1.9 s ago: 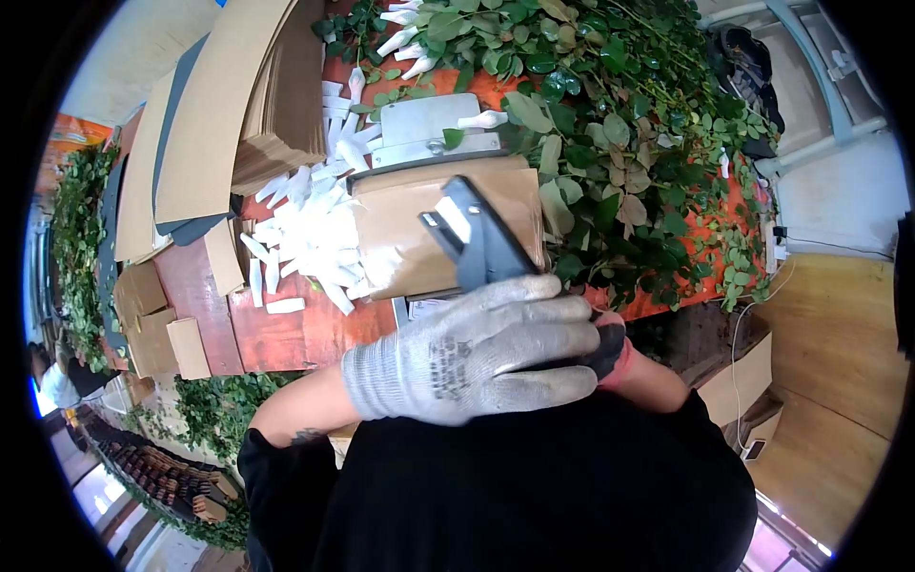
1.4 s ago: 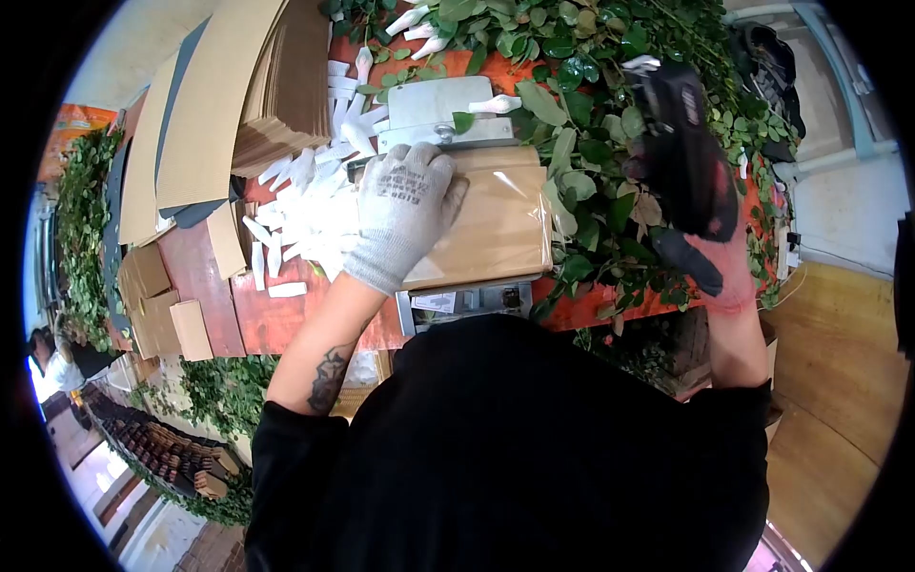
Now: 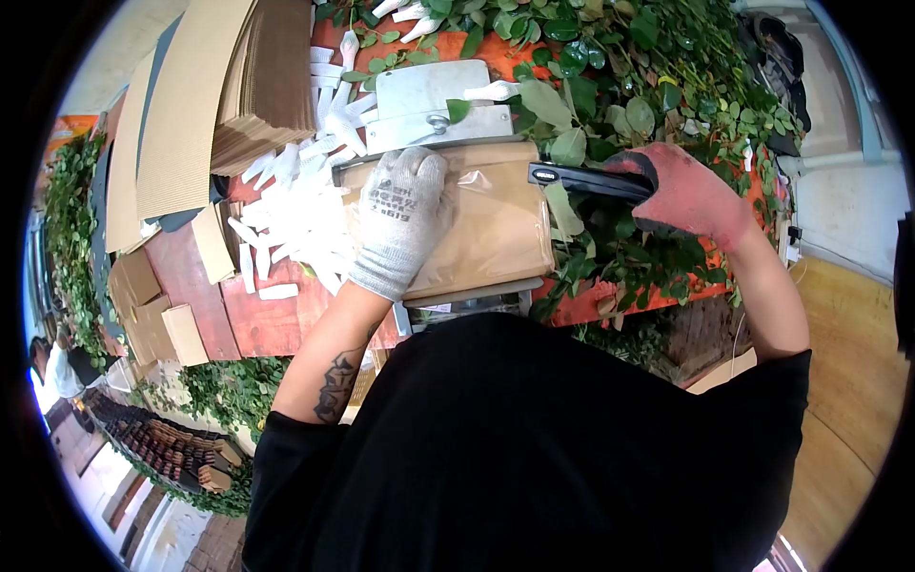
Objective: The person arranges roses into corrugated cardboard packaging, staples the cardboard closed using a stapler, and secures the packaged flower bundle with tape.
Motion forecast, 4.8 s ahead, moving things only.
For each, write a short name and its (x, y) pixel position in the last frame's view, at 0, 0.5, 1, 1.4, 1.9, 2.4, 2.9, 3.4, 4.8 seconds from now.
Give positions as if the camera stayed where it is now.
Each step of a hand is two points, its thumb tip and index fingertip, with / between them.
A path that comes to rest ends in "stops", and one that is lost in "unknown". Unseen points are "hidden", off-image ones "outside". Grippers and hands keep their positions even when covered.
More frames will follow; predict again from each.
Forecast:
black plier stapler: (589, 180) (586, 181) (580, 187) (674, 177) (307, 307) (286, 297) stops
left hand: (445, 174)/(442, 172) (445, 179)/(441, 172) (450, 176)/(445, 170) (448, 245)/(418, 173) (304, 329)/(300, 293) (373, 348)/(374, 314) (564, 428)/(582, 419) (490, 346)/(498, 303) (612, 491)/(620, 476)
right hand: (637, 209)/(615, 171) (636, 211)/(601, 169) (626, 222)/(606, 171) (705, 258)/(725, 172) (445, 414)/(432, 375) (645, 470)/(646, 467) (618, 491)/(613, 488) (667, 457)/(689, 434) (637, 469)/(633, 462)

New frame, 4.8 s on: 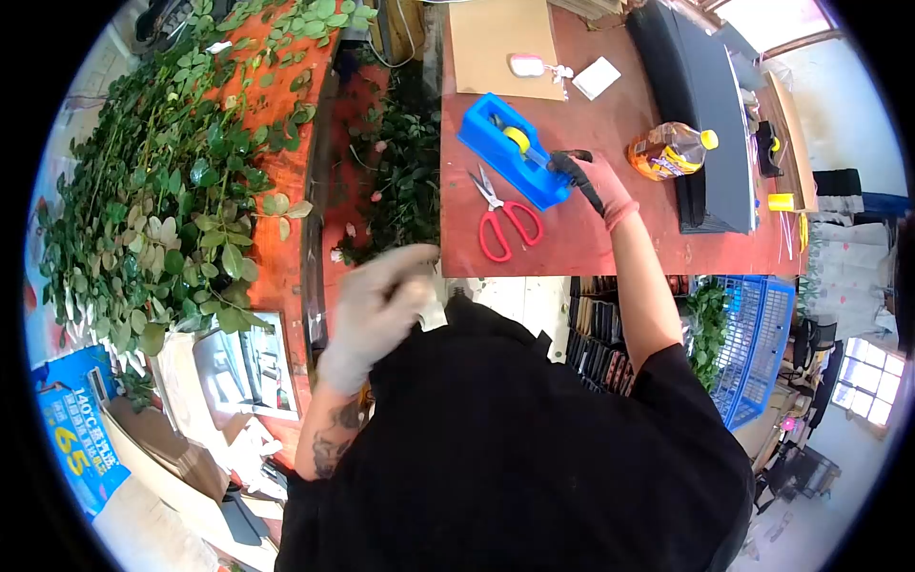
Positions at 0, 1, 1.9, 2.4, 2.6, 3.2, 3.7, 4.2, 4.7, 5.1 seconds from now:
rose bundle wrapped in brown cardboard: (186, 386) (186, 386) (186, 386) (186, 386) (186, 386) (177, 349) (181, 358) (183, 360) (181, 358) (175, 380)
strip of clear tape: hidden hidden (179, 328) (184, 327) (182, 334) (166, 296) (199, 295) hidden hidden hidden
left hand: (427, 279)/(427, 249) (589, 222)/(593, 236) (140, 316)/(150, 307) (152, 334)/(151, 328) (151, 430)/(148, 423) (183, 411)/(194, 399) (192, 317)/(188, 313) (190, 316)/(188, 311) (183, 316)/(186, 316) (210, 407)/(191, 400)
right hand: (561, 157)/(553, 160) (674, 308)/(678, 275) (217, 345)/(211, 331) (226, 340)/(224, 326) (218, 351)/(212, 336) (190, 291)/(191, 291) (214, 292)/(219, 290) (261, 281)/(266, 271) (240, 287)/(246, 268) (223, 390)/(210, 374)

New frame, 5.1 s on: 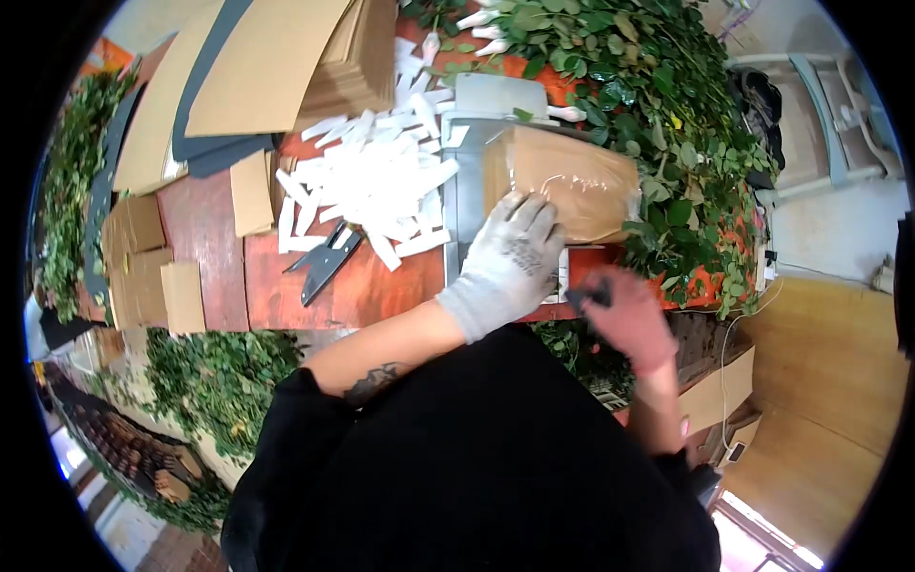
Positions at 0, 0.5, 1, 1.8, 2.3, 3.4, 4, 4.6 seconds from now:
rose bundle wrapped in brown cardboard: (565, 186) (556, 206) (633, 198) (774, 279) hidden outside outside outside
left hand: (554, 265)/(557, 226) (492, 309)/(488, 273) (527, 173)/(518, 154) (778, 322)/(752, 256) unknown
right hand: (577, 299)/(589, 277) (505, 191)/(479, 187) (623, 181)/(629, 174) (795, 333)/(796, 310) unknown

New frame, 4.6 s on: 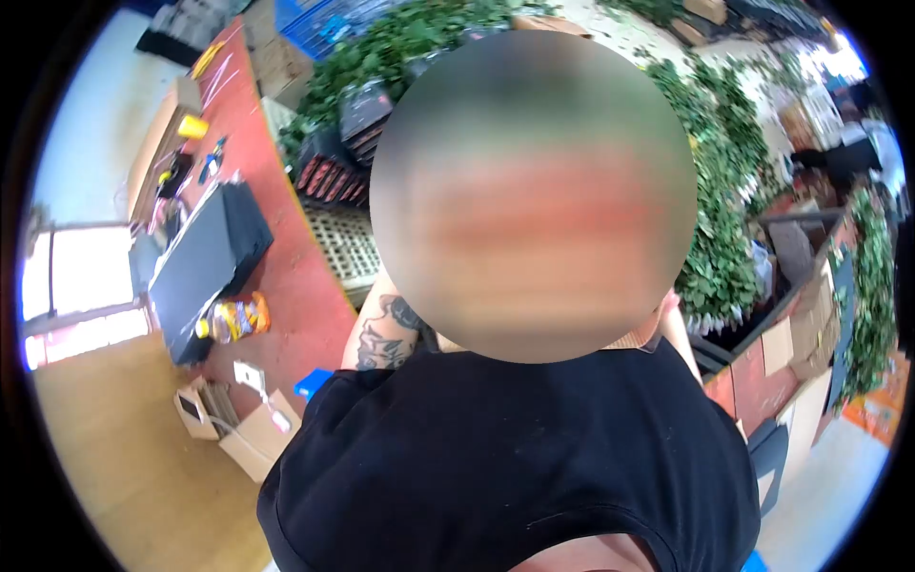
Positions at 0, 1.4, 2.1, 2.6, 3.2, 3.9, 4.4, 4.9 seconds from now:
rose bundle wrapped in brown cardboard: (529, 236) (561, 116) (359, 78) (347, 111) (352, 103) (352, 103) hidden hidden
left hand: (363, 175)/(465, 171) (533, 138)/(495, 86) (331, 65)/(320, 73) (319, 101)/(316, 109) (318, 74)/(297, 67) (472, 220)/(468, 231) (566, 264)/(558, 256) (564, 363)/(558, 355)
right hand: (625, 206)/(611, 194) (598, 67)/(568, 63) (383, 27)/(363, 33) (372, 84)/(381, 86) (522, 119)/(521, 125) (566, 351)/(562, 352) (557, 389)/(558, 382) (321, 488)/(320, 494)

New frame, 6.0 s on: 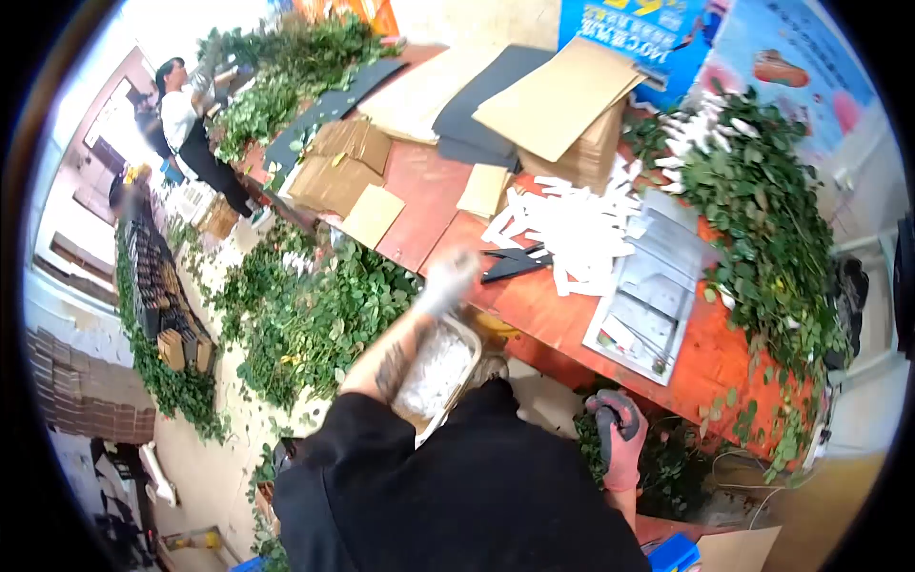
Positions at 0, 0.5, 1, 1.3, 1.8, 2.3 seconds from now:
brown corrugated cardboard sheet: (426, 89) (428, 80) (436, 75) (420, 43) (425, 70) outside
left hand: (475, 263)/(476, 262) (374, 97)/(371, 103) (383, 78)/(373, 81) (359, 28)/(343, 26) (355, 68)/(347, 67) (262, 54)/(269, 3)
right hand: (601, 417)/(604, 397) (582, 282)/(579, 288) (571, 256)/(566, 257) (562, 231)/(556, 234) (595, 267)/(584, 262) (644, 169)/(641, 148)

